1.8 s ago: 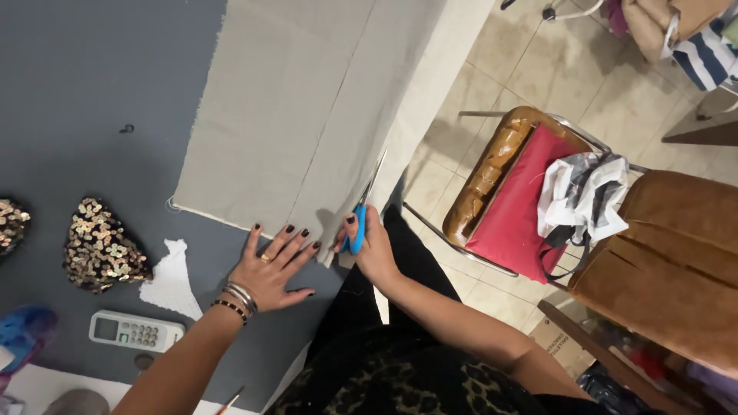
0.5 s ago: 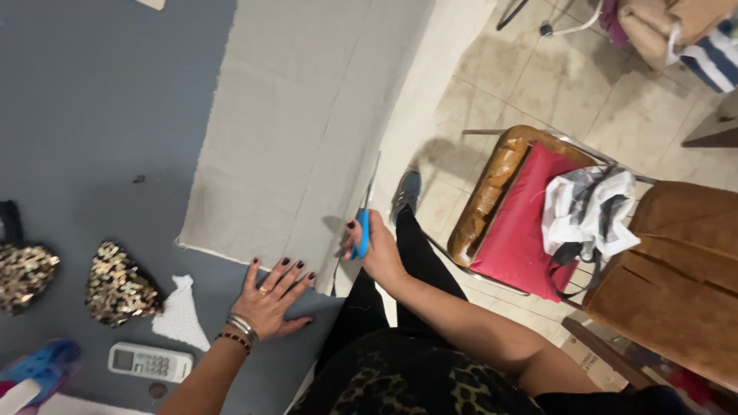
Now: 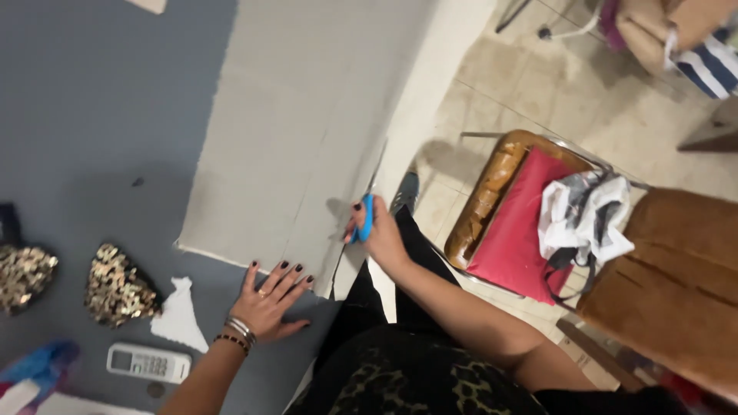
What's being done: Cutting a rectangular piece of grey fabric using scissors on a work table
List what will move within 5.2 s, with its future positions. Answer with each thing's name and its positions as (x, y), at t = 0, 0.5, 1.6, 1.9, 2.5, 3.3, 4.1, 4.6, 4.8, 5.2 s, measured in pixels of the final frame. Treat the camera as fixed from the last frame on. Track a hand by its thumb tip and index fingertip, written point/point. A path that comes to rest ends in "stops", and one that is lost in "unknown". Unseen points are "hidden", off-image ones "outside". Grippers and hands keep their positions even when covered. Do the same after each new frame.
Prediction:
blue-handled scissors: (369, 198) (373, 183) (384, 148) (390, 136) (396, 127) (406, 93) (419, 75) (429, 52) (431, 49) (439, 33)
left hand: (308, 321)/(309, 280) (308, 322)/(309, 280) (308, 320)/(309, 280) (307, 316)/(307, 277) (307, 318)/(308, 280) (312, 304)/(310, 273) (368, 118)/(363, 76) stops
right hand: (353, 207)/(357, 215) (358, 189)/(364, 201) (371, 151)/(373, 164) (377, 138)/(377, 152) (382, 125)/(382, 142) (392, 93)/(390, 113) (407, 73)/(402, 96) (415, 50)/(409, 74) (417, 45)/(413, 70) (425, 25)/(421, 56)

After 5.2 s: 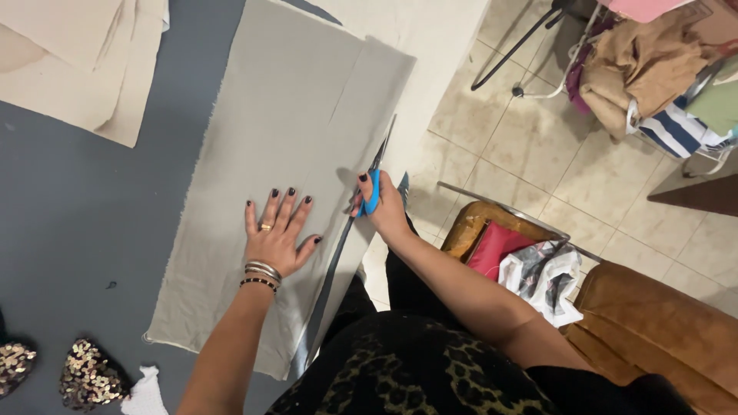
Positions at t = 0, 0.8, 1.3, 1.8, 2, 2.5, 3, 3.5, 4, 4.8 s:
blue-handled scissors: (375, 173) (384, 142) (394, 122) (401, 99) (404, 100) (433, 91) (462, 57) (459, 54) (454, 52) (434, 44)
left hand: (316, 236)/(311, 199) (314, 236)/(309, 197) (315, 232)/(311, 194) (317, 229)/(307, 191) (317, 230)/(309, 193) (319, 230)/(310, 194) (427, 57)/(413, 42) (416, 43)/(415, 46) (412, 44)/(414, 52) (414, 47)/(413, 57)
right hand: (360, 171)/(361, 187) (370, 141)/(372, 158) (381, 120)/(380, 135) (389, 99)/(392, 117) (391, 100)/(391, 117) (418, 99)/(422, 111) (467, 73)/(464, 75) (463, 72)/(461, 73) (456, 70)/(457, 71) (434, 61)/(441, 64)

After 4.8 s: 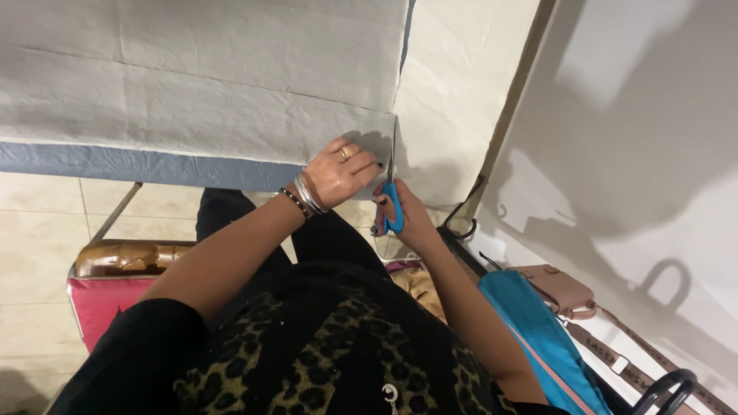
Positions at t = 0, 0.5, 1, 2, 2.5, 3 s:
blue-handled scissors: (390, 186) (392, 168) (396, 155) (393, 136) (423, 107) (447, 101)
cream fabric sheet: (459, 92) (459, 92) (459, 92) (459, 92) (459, 92) (475, 40)
left hand: (383, 171)/(374, 171) (384, 169)/(374, 168) (378, 165)/(371, 168) (377, 168)/(365, 169) (377, 163)/(378, 156) (332, 198)/(340, 187)
right hand: (376, 193)/(374, 196) (377, 179)/(380, 181) (377, 166)/(380, 166) (372, 146)/(376, 151) (402, 126)/(409, 112) (422, 117)/(426, 111)

